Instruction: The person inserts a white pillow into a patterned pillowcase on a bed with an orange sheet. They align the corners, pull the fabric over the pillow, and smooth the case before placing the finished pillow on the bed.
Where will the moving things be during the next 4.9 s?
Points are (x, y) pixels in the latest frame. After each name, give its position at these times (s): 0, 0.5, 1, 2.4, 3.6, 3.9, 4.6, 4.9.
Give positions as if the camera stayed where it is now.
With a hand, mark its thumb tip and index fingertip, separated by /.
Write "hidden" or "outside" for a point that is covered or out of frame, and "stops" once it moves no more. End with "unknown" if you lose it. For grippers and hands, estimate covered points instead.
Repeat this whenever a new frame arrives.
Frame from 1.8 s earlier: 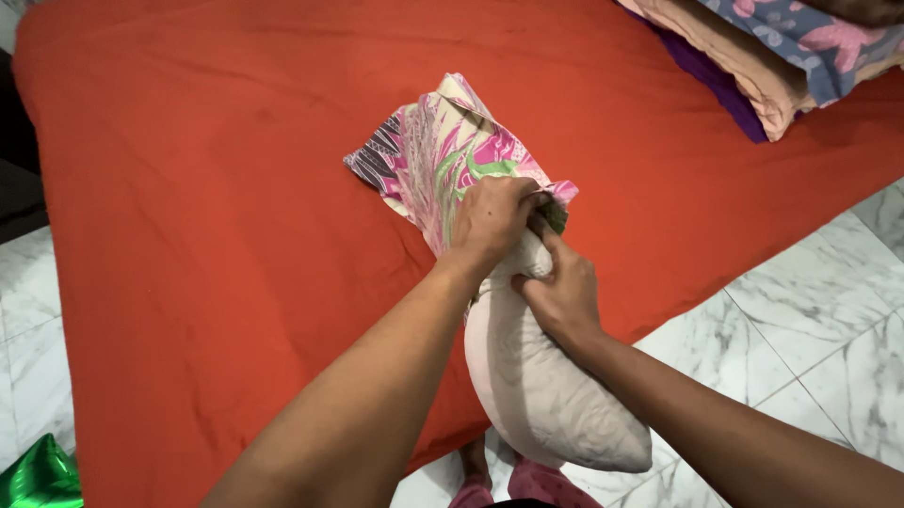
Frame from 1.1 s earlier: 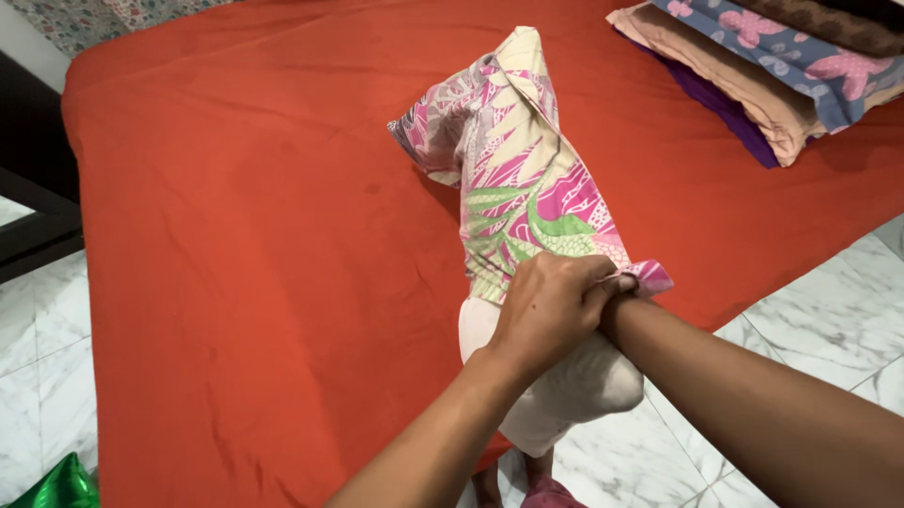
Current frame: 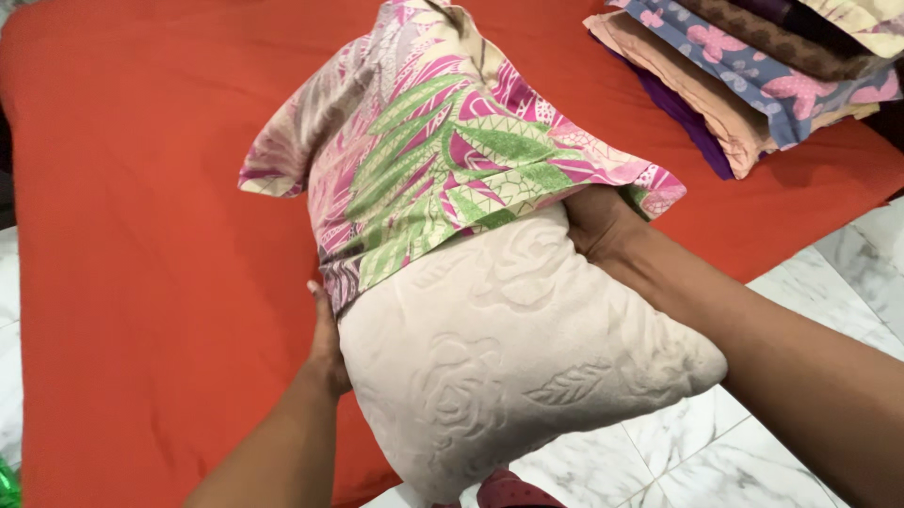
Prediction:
white embossed pillow: (494, 332) (477, 309) (464, 300) (502, 418) (483, 352) (481, 346) (526, 335) (513, 320)
pink and green leaf-patterned pillowcase: (431, 148) (437, 186) (352, 168) (396, 244) (382, 186) (373, 154) (435, 162) (433, 163)
left hand: (310, 281)/(390, 297) (333, 240)/(337, 250) (395, 182)/(381, 194) (480, 319)/(442, 299) (469, 203)/(440, 215) (509, 192)/(468, 214) (555, 212)/(550, 222) (375, 278)/(378, 298)
right hand: (529, 162)/(504, 162) (559, 183)/(534, 190) (529, 240)/(524, 253) (446, 379)/(508, 314) (473, 300)/(477, 267) (467, 252)/(474, 230) (521, 185)/(496, 188) (521, 192)/(496, 195)

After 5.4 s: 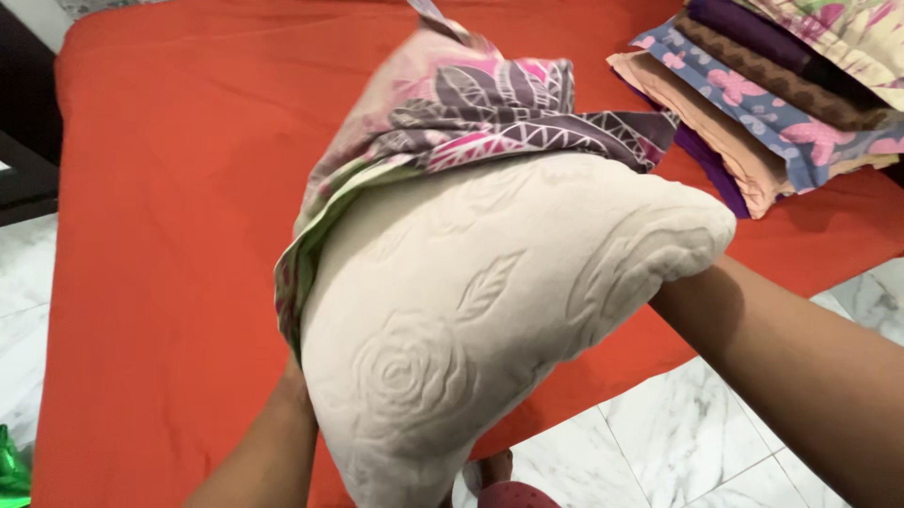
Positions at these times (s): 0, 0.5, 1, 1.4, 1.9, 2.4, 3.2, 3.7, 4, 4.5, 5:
white embossed pillow: (473, 282) (451, 314) (464, 311) (466, 319) (497, 395) (501, 386) (472, 387) (456, 367) (481, 354) (490, 345) (497, 353)
pink and green leaf-patterned pillowcase: (452, 113) (431, 199) (373, 235) (299, 217) (349, 254) (368, 270) (353, 236) (365, 180) (404, 178) (434, 204) (458, 220)
left hand: (398, 281)/(428, 292) (311, 274)/(322, 271) (333, 236)/(328, 238) (367, 212)/(338, 219) (435, 268)/(387, 271) (462, 289)/(422, 290) (435, 252)/(434, 225) (441, 227)/(441, 220) (474, 251)/(478, 241) (437, 315)/(428, 262) (422, 339)/(424, 332)
right hand: (530, 190)/(502, 190) (533, 251)/(504, 247) (556, 247)/(546, 265) (464, 263)/(464, 247) (464, 387)/(500, 297) (491, 397)/(527, 318) (440, 325)/(457, 273) (421, 256)/(431, 232) (441, 249)/(432, 235) (462, 204)/(446, 199) (548, 215)/(515, 222)

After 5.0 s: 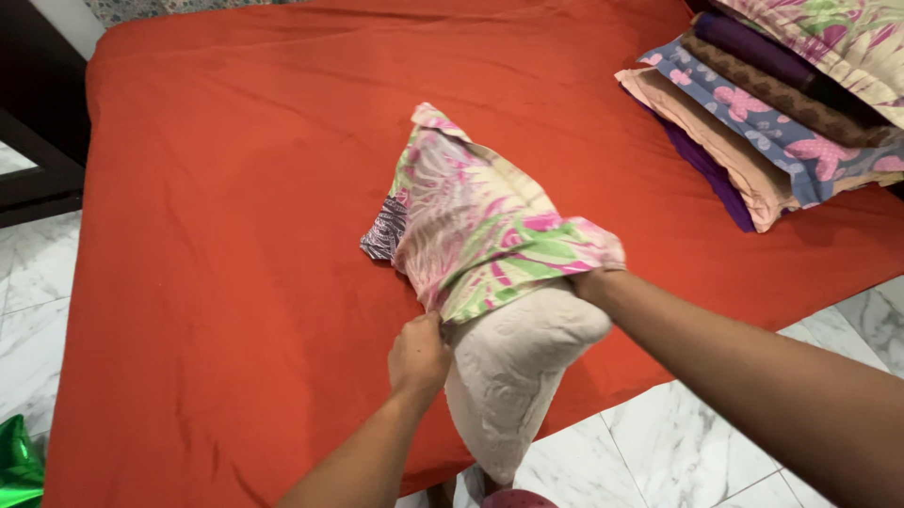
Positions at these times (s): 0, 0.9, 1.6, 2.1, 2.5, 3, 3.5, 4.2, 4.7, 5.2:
white embossed pillow: (508, 353) (529, 347) (599, 302) (572, 285) (595, 236) (550, 275) (515, 327) (499, 337) (500, 341) (512, 332)
pink and green leaf-patterned pillowcase: (473, 223) (480, 243) (468, 254) (464, 244) (530, 304) (533, 366) (510, 406) (504, 415) (507, 416) (518, 410)
left hand: (436, 337)/(438, 331) (514, 244)/(495, 264) (545, 249)/(538, 240) (422, 315)/(419, 320) (447, 246)/(451, 277) (408, 293)/(425, 296) (400, 337)/(392, 341) (358, 351)/(361, 358) (371, 339)/(367, 357) (364, 348)/(359, 362)
right hand: (560, 219)/(528, 227) (577, 297)/(582, 290) (531, 310)/(527, 294) (553, 257)/(537, 236) (578, 187)/(560, 163) (526, 227)/(512, 218) (522, 265)/(512, 256) (644, 309)/(633, 310) (633, 301)/(624, 315) (663, 295)/(659, 311)

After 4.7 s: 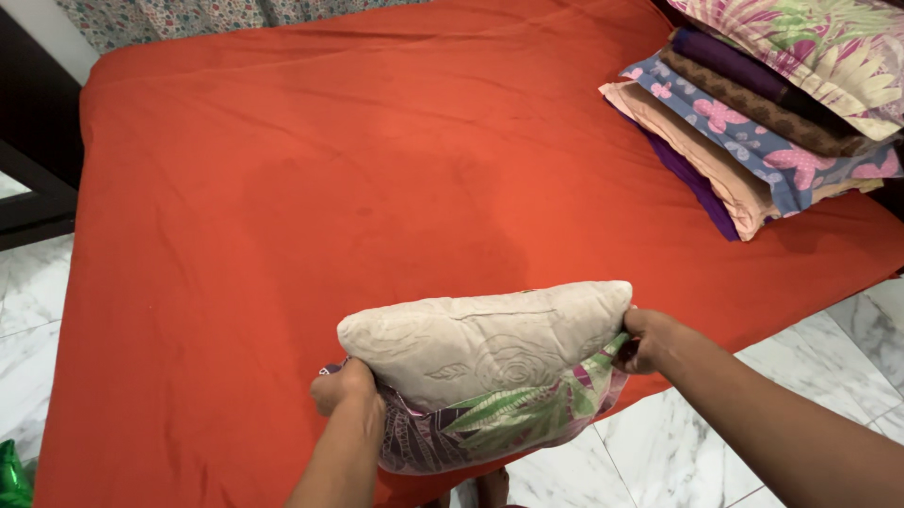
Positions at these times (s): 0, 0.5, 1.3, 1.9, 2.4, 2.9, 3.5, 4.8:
white embossed pillow: (487, 350) (497, 340) (495, 204) (535, 187) (499, 277) (507, 288) (588, 302) (499, 238)
pink and green leaf-patterned pillowcase: (494, 423) (503, 418) (484, 293) (511, 287) (498, 350) (500, 363) (538, 369) (453, 318)
left hand: (360, 350)/(356, 367) (352, 358)/(348, 372) (302, 204)/(308, 219) (308, 186)/(314, 194) (336, 283)/(338, 293) (354, 293)/(346, 304) (428, 257)/(427, 264) (334, 184)/(346, 201)
right hand: (618, 309)/(609, 323) (645, 302)/(641, 317) (699, 152)/(696, 158) (771, 142)/(760, 146) (673, 233)/(671, 242) (464, 338)/(445, 234) (514, 319)/(505, 271) (473, 265)/(443, 223)

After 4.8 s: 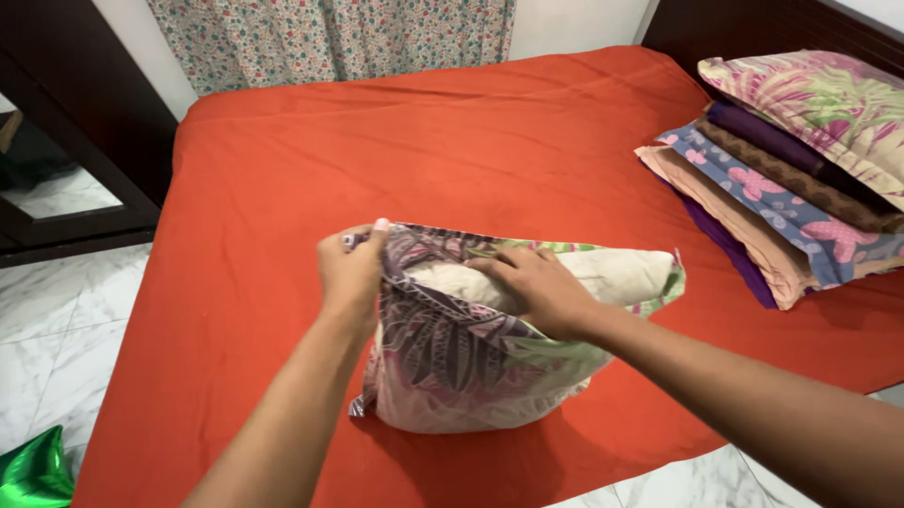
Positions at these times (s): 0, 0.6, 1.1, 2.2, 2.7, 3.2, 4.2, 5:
white embossed pillow: (530, 282) (501, 271) (495, 303) (497, 315) (496, 331) (486, 329) (464, 374) (505, 326)
pink and green leaf-patterned pillowcase: (480, 353) (471, 340) (474, 372) (474, 386) (477, 401) (474, 398) (488, 393) (481, 373)
left hand: (387, 222)/(394, 237) (344, 236)/(351, 249) (333, 281)/(324, 295) (331, 292)/(320, 302) (345, 295)/(335, 303) (474, 301)/(463, 266) (556, 362)/(555, 314) (536, 350)/(515, 278)
right hand: (503, 305)/(478, 264) (640, 293)/(658, 252) (645, 305)/(656, 304) (622, 321)/(617, 326) (634, 326)/(626, 323) (614, 305)/(601, 305) (598, 279)/(595, 290) (643, 228)/(638, 240)

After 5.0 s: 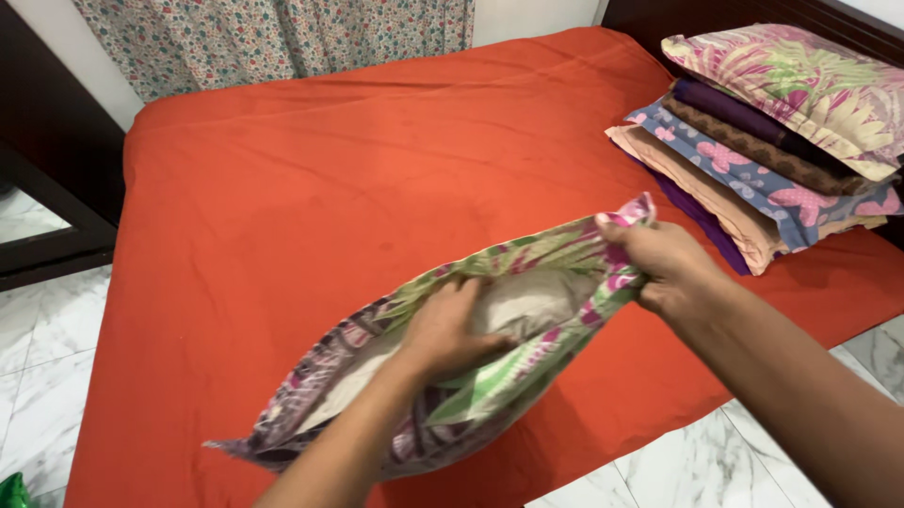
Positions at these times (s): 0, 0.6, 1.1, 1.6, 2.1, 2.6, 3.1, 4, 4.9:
white embossed pillow: (480, 325) (488, 357) (487, 370) (491, 379) (487, 366) (499, 385) (484, 361) (436, 393) hidden
pink and green leaf-patterned pillowcase: (459, 374) (481, 392) (480, 408) (485, 416) (490, 410) (509, 421) (511, 405) (515, 413) (518, 424)
left hand: (513, 346)/(486, 275) (465, 425)/(422, 347) (450, 426)/(430, 359) (455, 427)/(429, 355) (511, 433)/(523, 412) (495, 490)/(476, 470) (443, 446)/(412, 441) (419, 435)/(418, 429) (431, 387)/(430, 396)
right hand: (608, 215)/(604, 227) (619, 241)/(626, 252) (570, 292)/(574, 255) (561, 462)/(563, 444) (557, 444)/(548, 442) (560, 454)/(553, 450) (560, 348)/(586, 362) (478, 391)/(439, 380) (470, 408)/(460, 403)

